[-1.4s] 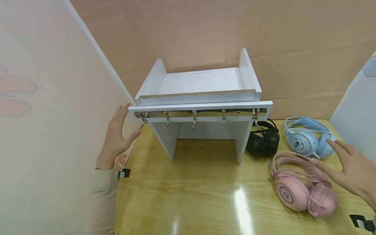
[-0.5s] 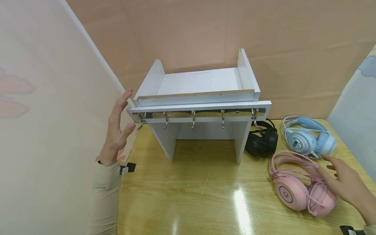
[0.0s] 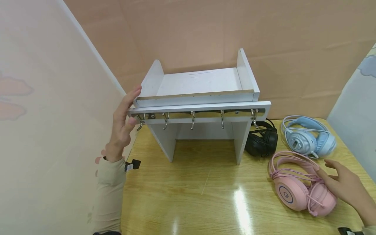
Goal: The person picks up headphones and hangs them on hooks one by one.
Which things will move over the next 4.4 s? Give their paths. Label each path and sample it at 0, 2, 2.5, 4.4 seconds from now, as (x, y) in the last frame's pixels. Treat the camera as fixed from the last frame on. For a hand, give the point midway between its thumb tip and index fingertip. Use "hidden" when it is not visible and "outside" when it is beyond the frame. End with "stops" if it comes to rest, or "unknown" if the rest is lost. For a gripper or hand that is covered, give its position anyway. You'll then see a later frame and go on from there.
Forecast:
right hand: (329, 166) (323, 171) (320, 172) unknown

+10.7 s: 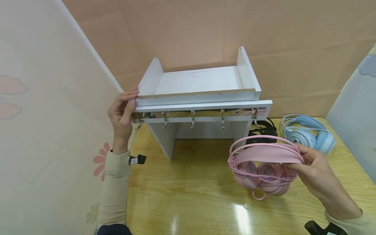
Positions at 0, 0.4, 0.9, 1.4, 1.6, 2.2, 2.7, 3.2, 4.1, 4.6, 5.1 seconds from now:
pink headphones: (265, 166) (260, 167) (255, 165) (249, 164) (247, 164) (243, 161) (237, 162) (229, 161) (216, 161) (212, 163) (207, 163)
right hand: (288, 157) (283, 156) (277, 153) (272, 154) (270, 152) (265, 150) (259, 151) (249, 151) (237, 154) (233, 156) (229, 158)

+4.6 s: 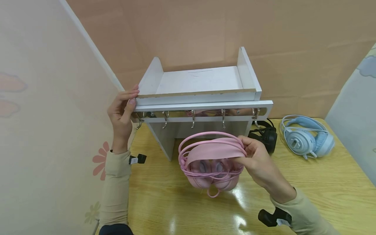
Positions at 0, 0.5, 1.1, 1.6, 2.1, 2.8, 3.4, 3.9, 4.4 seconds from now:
pink headphones: (212, 163) (207, 163) (201, 162) (199, 160) (197, 159) (190, 161) (185, 158) (182, 157) (177, 157)
right hand: (233, 156) (229, 158) (223, 158) (219, 154) (215, 152) (208, 155) (204, 151) (200, 149) (195, 150)

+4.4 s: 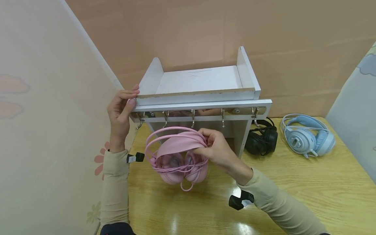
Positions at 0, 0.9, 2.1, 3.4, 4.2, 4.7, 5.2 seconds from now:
pink headphones: (177, 157) (169, 156) (164, 152) (160, 150) (158, 150) (155, 150) (154, 150)
right hand: (195, 149) (182, 149) (174, 145) (166, 147) (164, 146) (160, 146) (159, 145)

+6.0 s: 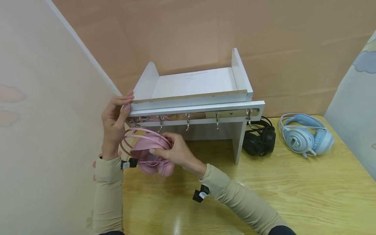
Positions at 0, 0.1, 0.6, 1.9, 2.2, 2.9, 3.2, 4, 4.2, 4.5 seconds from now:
right hand: (154, 148) (154, 148) (155, 146) (168, 147) (179, 146) (208, 149) (223, 149) (248, 144) (253, 141) unknown

